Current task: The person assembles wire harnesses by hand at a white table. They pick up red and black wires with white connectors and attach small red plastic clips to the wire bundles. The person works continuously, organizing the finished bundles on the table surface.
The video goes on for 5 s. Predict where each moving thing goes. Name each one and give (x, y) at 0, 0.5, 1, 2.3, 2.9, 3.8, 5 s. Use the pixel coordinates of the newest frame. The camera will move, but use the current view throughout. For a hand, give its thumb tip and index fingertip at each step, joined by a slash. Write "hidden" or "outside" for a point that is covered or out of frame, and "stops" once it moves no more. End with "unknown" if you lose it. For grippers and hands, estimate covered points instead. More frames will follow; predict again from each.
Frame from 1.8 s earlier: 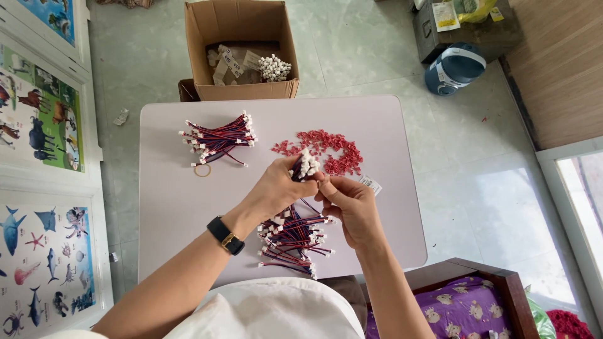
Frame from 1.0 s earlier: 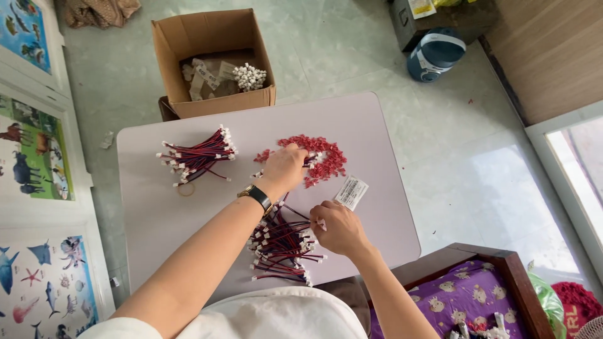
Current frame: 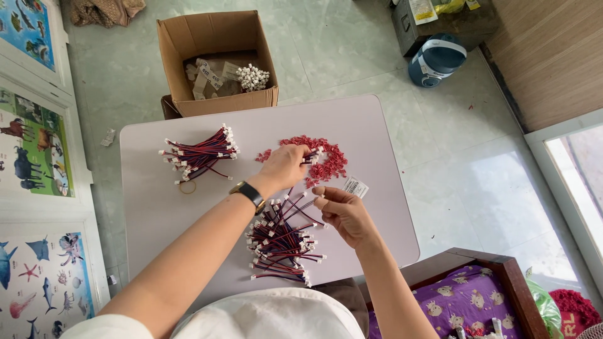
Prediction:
bundle of red and black wires with white connectors: (305, 158) (294, 167) (293, 177) (276, 168) (309, 172) (295, 180) (310, 164)
single red and black wire: hidden hidden hidden (293, 206) (299, 210) (309, 205) hidden
left hand: (304, 166)/(308, 161) (320, 178)/(309, 178) (306, 187)/(290, 189) (284, 176)/(283, 190) (307, 180)/(305, 172) (309, 191)/(294, 197) (311, 176)/(302, 170)
right hand: (314, 200)/(315, 190) (320, 179)/(315, 180) (312, 188)/(324, 168) (308, 196)/(306, 193) (319, 208)/(316, 203) (317, 188)/(321, 178) (328, 231)/(325, 219)

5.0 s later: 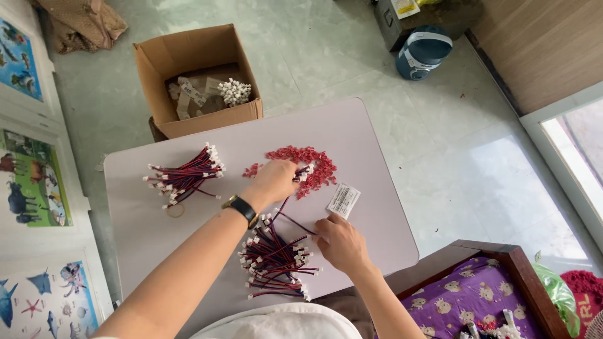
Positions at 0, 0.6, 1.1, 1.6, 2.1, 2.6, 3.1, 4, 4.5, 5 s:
bundle of red and black wires with white connectors: (298, 174) (303, 180) (295, 175) (277, 191) (282, 201) (281, 207) (281, 208) (242, 201) (274, 203) (306, 166)
single red and black wire: (296, 223) (310, 205) (300, 198) (297, 199) hidden hidden hidden hidden hidden hidden
left hand: (299, 186)/(291, 181) (297, 190)/(294, 186) (303, 192)/(298, 193) (297, 201)/(288, 199) (294, 210)/(293, 201) (287, 208)/(288, 211) (291, 206)/(289, 214) (253, 203)/(250, 204) (284, 220)/(273, 220) (305, 174)/(299, 171)
right hand: (321, 241)/(317, 228) (327, 216)/(323, 213) (313, 197)/(310, 197) (305, 197)/(301, 188) (304, 199)/(302, 201) (305, 200)/(302, 203) (300, 196)/(297, 199) (291, 206)/(288, 205) (302, 205)/(300, 202) (319, 197)/(316, 198)

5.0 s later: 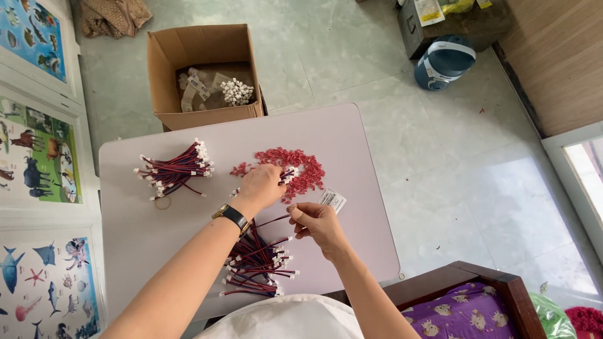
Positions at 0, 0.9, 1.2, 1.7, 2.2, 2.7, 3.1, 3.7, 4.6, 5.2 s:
bundle of red and black wires with white connectors: (284, 177) (257, 203) (250, 214) (239, 219) (237, 220) (251, 205) (245, 211) (250, 215) (258, 215) (257, 202)
left hand: (282, 185)/(277, 181) (281, 209)/(270, 217) (272, 220)/(255, 230) (258, 225)/(242, 238) (259, 229)/(241, 236) (275, 223)/(266, 211) (267, 220)/(250, 232) (271, 221)/(247, 236) (270, 221)/(269, 219) (278, 217)/(272, 216)
right hand: (291, 211)/(290, 211) (280, 210)/(276, 212) (276, 214)/(273, 213) (271, 218)/(276, 198) (272, 215)/(268, 220) (267, 214)/(266, 218) (278, 214)/(275, 218) (284, 212)/(280, 217) stops

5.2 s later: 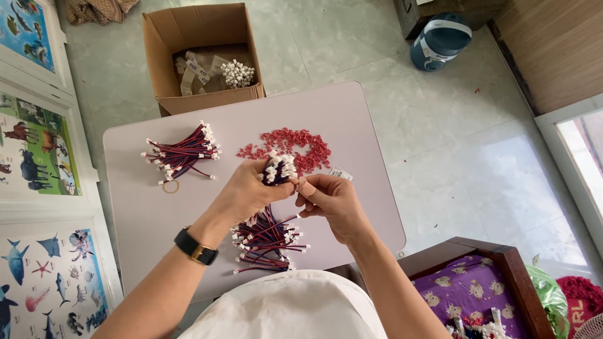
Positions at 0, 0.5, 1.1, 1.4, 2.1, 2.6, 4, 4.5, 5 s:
bundle of red and black wires with white connectors: (274, 173) (281, 165) (280, 164) (272, 166) (271, 183) (269, 178) (262, 182) (271, 190) (266, 184)
single red and black wire: hidden (281, 225) (282, 202) (276, 200) (283, 196) hidden hidden hidden hidden
single red and black wire: hidden hidden hidden hidden hidden hidden (277, 211) (288, 199) (290, 194)
left hand: (295, 189)/(289, 188) (283, 177)/(281, 171) (286, 178)/(277, 171) (283, 180)/(275, 177) (274, 196)/(273, 193) (285, 196)/(282, 179) (278, 195)/(274, 192) (286, 199)/(281, 199) (292, 194)/(275, 202)
right hand: (299, 183)/(297, 188) (297, 221)/(297, 216) (299, 198)/(297, 197) (294, 193)/(292, 192) (290, 192)/(290, 194) (287, 188)/(286, 193) (295, 212)/(293, 210) (295, 195)/(293, 199) (295, 191)/(292, 196)

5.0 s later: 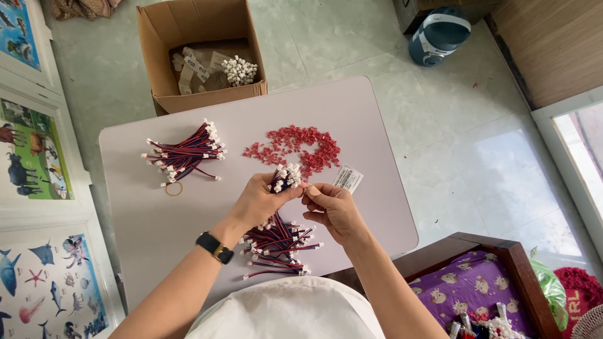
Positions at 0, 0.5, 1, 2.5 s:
bundle of red and black wires with white connectors: (281, 181) (285, 172) (283, 163) (295, 179)
single red and black wire: hidden hidden (301, 238) (311, 191)
left hand: (308, 190)/(291, 199) (300, 195)/(292, 189) (290, 177)/(286, 175) (309, 193)/(305, 187)
right hand: (308, 187)/(304, 192) (299, 182)/(296, 190) (315, 228)/(312, 223) (315, 187)/(316, 185)

